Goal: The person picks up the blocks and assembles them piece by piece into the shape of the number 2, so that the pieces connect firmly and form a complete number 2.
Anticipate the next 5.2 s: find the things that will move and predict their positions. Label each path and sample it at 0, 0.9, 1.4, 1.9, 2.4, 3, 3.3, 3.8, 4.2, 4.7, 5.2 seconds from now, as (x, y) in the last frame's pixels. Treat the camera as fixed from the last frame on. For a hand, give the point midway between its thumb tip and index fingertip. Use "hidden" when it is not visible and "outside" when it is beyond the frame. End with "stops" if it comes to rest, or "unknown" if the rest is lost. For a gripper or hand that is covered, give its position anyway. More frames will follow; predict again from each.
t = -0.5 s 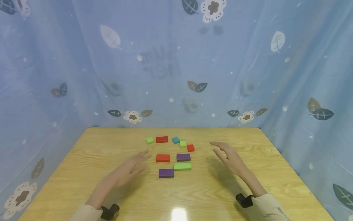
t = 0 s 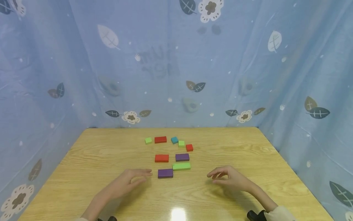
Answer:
purple rectangular block: (165, 174) (165, 174) (166, 174) (167, 178) (172, 183) (179, 189) (181, 193) stops
left hand: (150, 177) (163, 173) (164, 177) (165, 182) (170, 187) (177, 193) (180, 196) stops
right hand: (212, 180) (215, 191) (216, 191) (217, 191) (217, 192) (217, 192) (217, 192) (217, 192) (215, 173) (197, 157) (189, 154)

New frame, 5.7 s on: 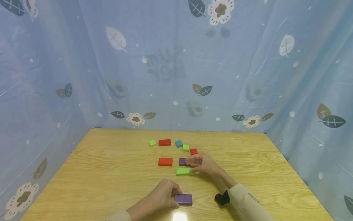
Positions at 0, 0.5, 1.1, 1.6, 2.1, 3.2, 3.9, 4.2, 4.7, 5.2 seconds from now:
long green block: (185, 171) (185, 171) (188, 172) (198, 177) (205, 188) (205, 199) (203, 199) stops
right hand: (189, 167) (186, 172) (190, 173) (199, 179) (206, 190) (206, 200) (204, 201) (201, 202) (194, 202) (191, 202)

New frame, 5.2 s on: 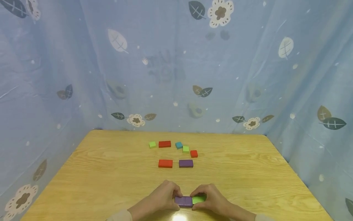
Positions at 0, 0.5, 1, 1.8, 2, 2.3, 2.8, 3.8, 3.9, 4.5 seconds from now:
red rectangular block: (165, 163) (165, 163) (165, 163) (165, 163) (165, 163) (165, 163) (167, 164) (166, 159) (168, 161) (176, 174)
left hand: (181, 207) (181, 207) (169, 162) (162, 156) (162, 158) (163, 161) (166, 164) (165, 161) (166, 163) (173, 176)

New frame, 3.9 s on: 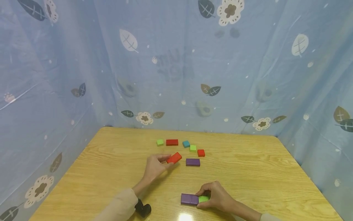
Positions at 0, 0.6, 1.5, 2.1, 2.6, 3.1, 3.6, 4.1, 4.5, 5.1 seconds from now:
red rectangular block: (174, 158) (182, 172) (189, 185) stops
left hand: (173, 161) (180, 174) (189, 189) (190, 192) (191, 191) (190, 192) (190, 192) (189, 190) (190, 196) (190, 197)

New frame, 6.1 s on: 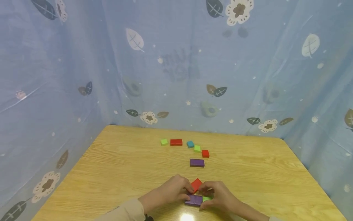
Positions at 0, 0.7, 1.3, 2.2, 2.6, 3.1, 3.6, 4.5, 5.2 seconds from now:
purple rectangular block: (197, 163) (197, 163) (197, 163) (197, 163) (197, 162) (198, 160) (200, 162) (206, 178) (206, 175)
right hand: (200, 200) (206, 165) (203, 160) (196, 163) (197, 164) (198, 162) (201, 163) (206, 180) (206, 177)

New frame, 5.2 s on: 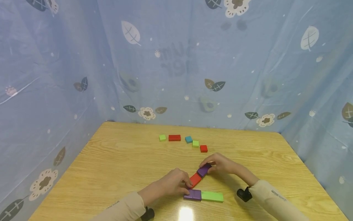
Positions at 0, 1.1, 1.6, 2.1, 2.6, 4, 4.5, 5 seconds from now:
small red square block: (204, 149) (204, 149) (204, 149) (204, 149) (203, 148) (202, 146) (199, 153) (202, 156)
right hand: (205, 172) (200, 171) (208, 153) (210, 144) (207, 148) (205, 147) (203, 154) (205, 157)

